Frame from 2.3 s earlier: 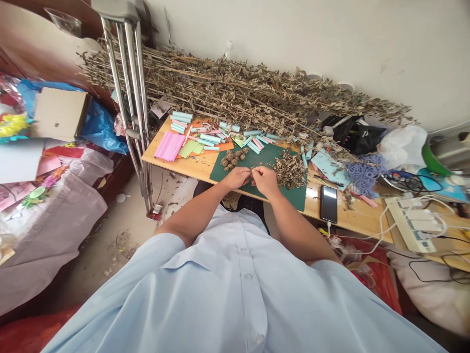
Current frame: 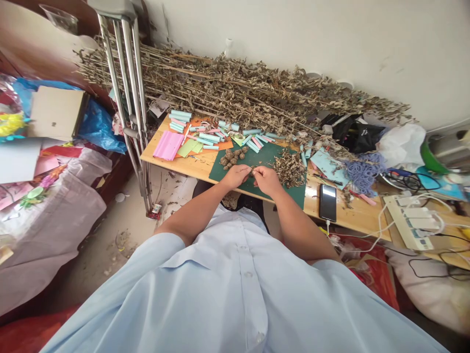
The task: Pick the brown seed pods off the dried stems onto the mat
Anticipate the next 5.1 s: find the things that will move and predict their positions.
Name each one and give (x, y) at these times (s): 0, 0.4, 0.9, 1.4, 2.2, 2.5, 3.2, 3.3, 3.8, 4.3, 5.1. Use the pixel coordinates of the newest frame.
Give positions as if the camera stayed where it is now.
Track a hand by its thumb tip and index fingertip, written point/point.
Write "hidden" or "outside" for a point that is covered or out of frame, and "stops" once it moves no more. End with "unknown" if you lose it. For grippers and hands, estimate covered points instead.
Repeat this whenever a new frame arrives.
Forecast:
left hand: (251, 169)/(248, 177) (251, 172)/(250, 179) (248, 170)/(248, 177) (248, 171)/(247, 177) (249, 169)/(249, 175) (249, 172)/(247, 177) (248, 170)/(246, 175) (248, 169)/(246, 175) (248, 170)/(246, 176) (249, 169)/(248, 175) (248, 160)/(250, 170)
right hand: (254, 172)/(252, 175) (258, 174)/(255, 176) (255, 168)/(253, 171) (252, 172)/(249, 171) (253, 172)/(249, 172) (253, 173)/(251, 175) (253, 171)/(250, 172) (254, 172)/(250, 171) (252, 172)/(249, 173) (252, 168)/(249, 171) (262, 167)/(260, 167)

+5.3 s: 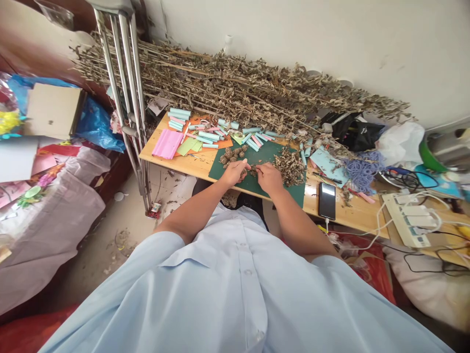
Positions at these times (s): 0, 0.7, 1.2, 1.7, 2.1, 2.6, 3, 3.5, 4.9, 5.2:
left hand: (247, 159)/(250, 169) (247, 159)/(250, 168) (249, 162)/(252, 166) (248, 161)/(242, 173) (252, 167)/(242, 169) (251, 168)/(238, 170) (247, 160)/(245, 164) (250, 160)/(248, 166) (252, 167)/(247, 171) (251, 168)/(247, 171)
right hand: (258, 170)/(255, 168) (261, 171)/(258, 170) (265, 176)/(263, 172) (263, 175)/(261, 172) (263, 175)/(261, 172) (263, 175)/(259, 172) (262, 176)/(258, 173) (264, 176)/(260, 173) (248, 173)/(248, 170) (251, 172)/(247, 172)

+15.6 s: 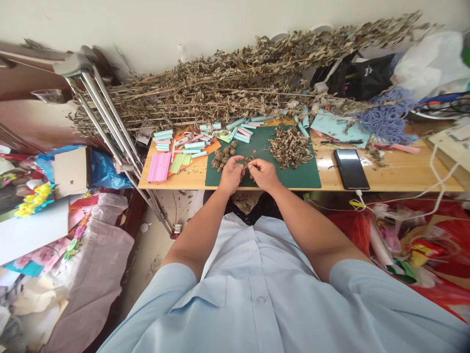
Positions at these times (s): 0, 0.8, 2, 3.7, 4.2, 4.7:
left hand: (244, 166)/(244, 159) (245, 167)/(247, 171) (244, 164)/(244, 165) (244, 168)/(246, 161) stops

